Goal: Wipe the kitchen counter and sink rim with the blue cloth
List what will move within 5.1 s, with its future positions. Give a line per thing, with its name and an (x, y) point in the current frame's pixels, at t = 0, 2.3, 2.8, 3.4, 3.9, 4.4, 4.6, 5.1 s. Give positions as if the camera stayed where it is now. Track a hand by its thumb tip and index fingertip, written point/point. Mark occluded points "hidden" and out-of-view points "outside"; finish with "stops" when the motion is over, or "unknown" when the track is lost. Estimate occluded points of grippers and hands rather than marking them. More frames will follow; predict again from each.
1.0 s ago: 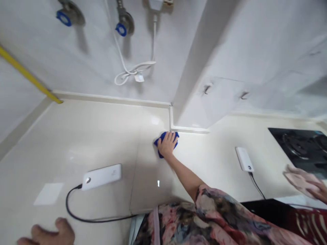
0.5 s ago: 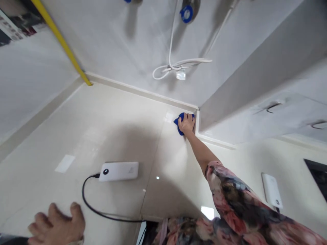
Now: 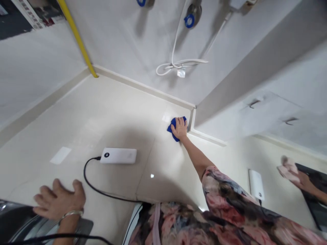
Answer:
blue cloth: (177, 128) (161, 130) (185, 189) (155, 146) (126, 120) (158, 107) (172, 113) (172, 116)
right hand: (172, 125)/(175, 118) (156, 130)/(157, 122) (184, 202)/(173, 193) (149, 152)/(144, 142) (118, 121)/(117, 113) (153, 103)/(153, 100) (169, 108)/(169, 106) (169, 112)/(172, 109)

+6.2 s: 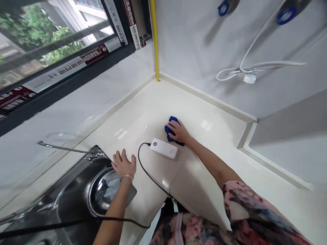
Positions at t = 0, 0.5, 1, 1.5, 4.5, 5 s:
blue cloth: (174, 130) (205, 176) (199, 180) (189, 159) (237, 209) (195, 165)
right hand: (169, 134)/(166, 126) (203, 183)/(198, 169) (195, 187)/(194, 172) (185, 158)/(188, 148) (223, 216)/(234, 202) (187, 176)/(188, 162)

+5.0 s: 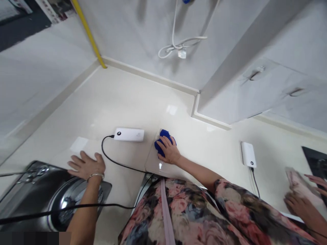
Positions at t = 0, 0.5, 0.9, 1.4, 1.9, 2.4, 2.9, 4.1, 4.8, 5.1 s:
blue cloth: (163, 143) (157, 112) (135, 103) (98, 127) (99, 125) (99, 127) (75, 133) (90, 167) (113, 180) (91, 172)
left hand: (96, 153)/(81, 153) (95, 156)/(80, 155) (95, 157)/(81, 156) (95, 157)/(80, 156) (96, 156)/(81, 154) (93, 131)/(86, 124) (78, 131)/(73, 126) (90, 170)/(91, 162) (118, 182)/(113, 174) (95, 172)/(92, 166)
right hand: (157, 154)/(156, 142) (150, 118)/(151, 110) (125, 108)/(129, 100) (95, 120)/(93, 117) (184, 135)/(180, 132) (192, 138)/(190, 132) stops

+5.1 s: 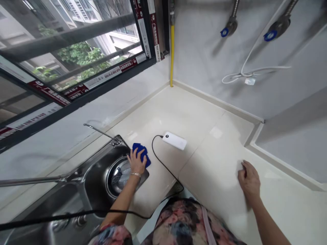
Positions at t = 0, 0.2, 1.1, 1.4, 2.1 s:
blue cloth: (141, 154) (134, 144) (132, 117) (140, 112) (172, 107)
left hand: (143, 155)/(143, 150) (138, 144)/(136, 140) (138, 113)/(131, 114) (146, 109)/(140, 108) (177, 108)/(175, 103)

